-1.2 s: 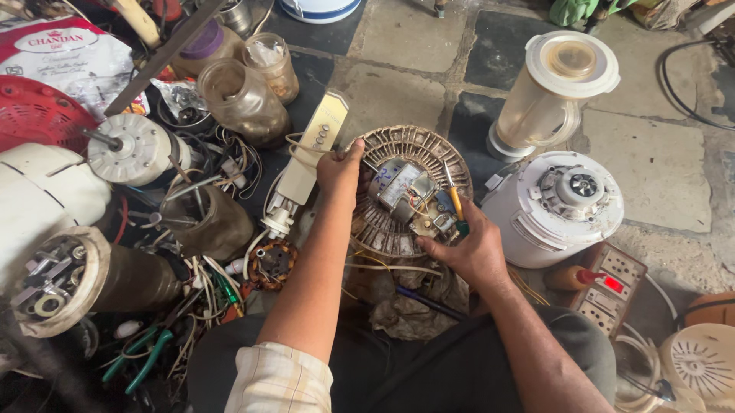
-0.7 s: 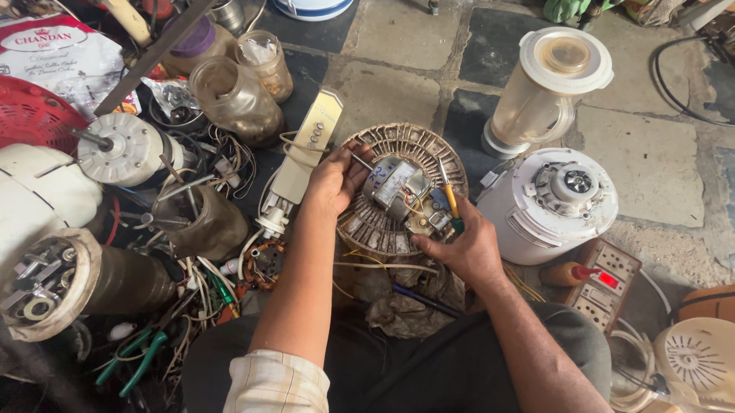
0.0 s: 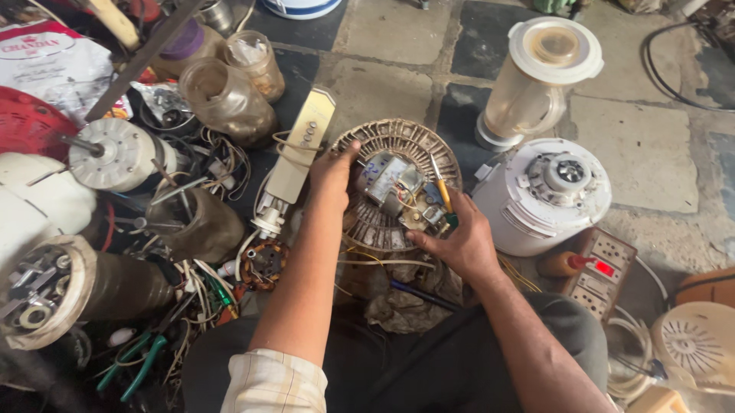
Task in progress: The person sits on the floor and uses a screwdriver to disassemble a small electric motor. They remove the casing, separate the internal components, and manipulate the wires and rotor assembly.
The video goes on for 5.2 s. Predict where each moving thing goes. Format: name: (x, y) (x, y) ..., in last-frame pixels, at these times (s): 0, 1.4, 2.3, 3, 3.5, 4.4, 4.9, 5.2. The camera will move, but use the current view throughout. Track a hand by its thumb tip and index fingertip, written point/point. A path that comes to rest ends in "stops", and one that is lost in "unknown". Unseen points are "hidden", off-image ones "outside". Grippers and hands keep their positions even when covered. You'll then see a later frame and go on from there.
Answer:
green-handled screwdriver: (444, 196) (426, 310) stops
left hand: (357, 144)/(354, 146) (368, 225)/(363, 218) (394, 193)/(378, 171) (382, 202)/(392, 184) (378, 206)/(383, 190) (411, 202)/(406, 184) (422, 193)/(414, 187) (424, 191)/(422, 180)
right hand: (409, 237)/(445, 188) (449, 164)/(448, 154) (447, 155)/(445, 157) (471, 141)/(462, 150) (462, 156)/(455, 179) (462, 179)/(456, 177) (442, 175)/(447, 173) (440, 179)/(439, 182)

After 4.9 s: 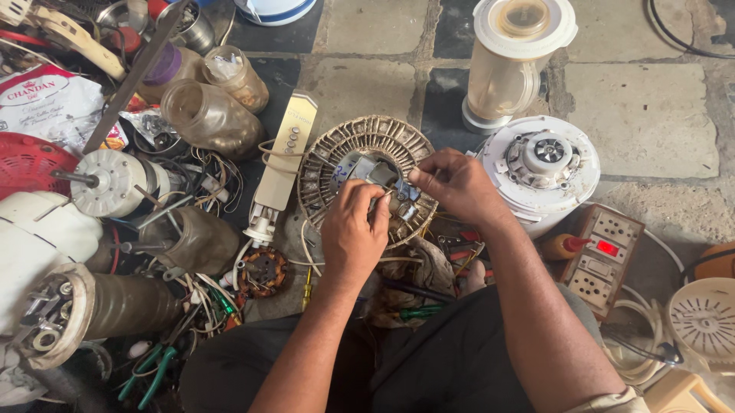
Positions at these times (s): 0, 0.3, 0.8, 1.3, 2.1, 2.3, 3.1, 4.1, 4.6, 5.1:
left hand: (386, 198)/(378, 194) (389, 196)/(384, 185) (385, 195)/(387, 182) (383, 197)/(387, 186) (380, 197)/(385, 187) (378, 195)/(383, 185) (394, 186)/(393, 178) (403, 206)/(393, 198) (405, 208)/(392, 195) (399, 208)/(393, 197)
right hand: (408, 176)/(417, 173) (405, 181)/(409, 183) (401, 175)/(399, 187) (401, 189)/(404, 186) (413, 177)/(415, 167) (418, 167)/(417, 155) (408, 190)/(411, 182) (420, 193)/(431, 189) (414, 217)/(404, 196) (417, 204)/(420, 204)

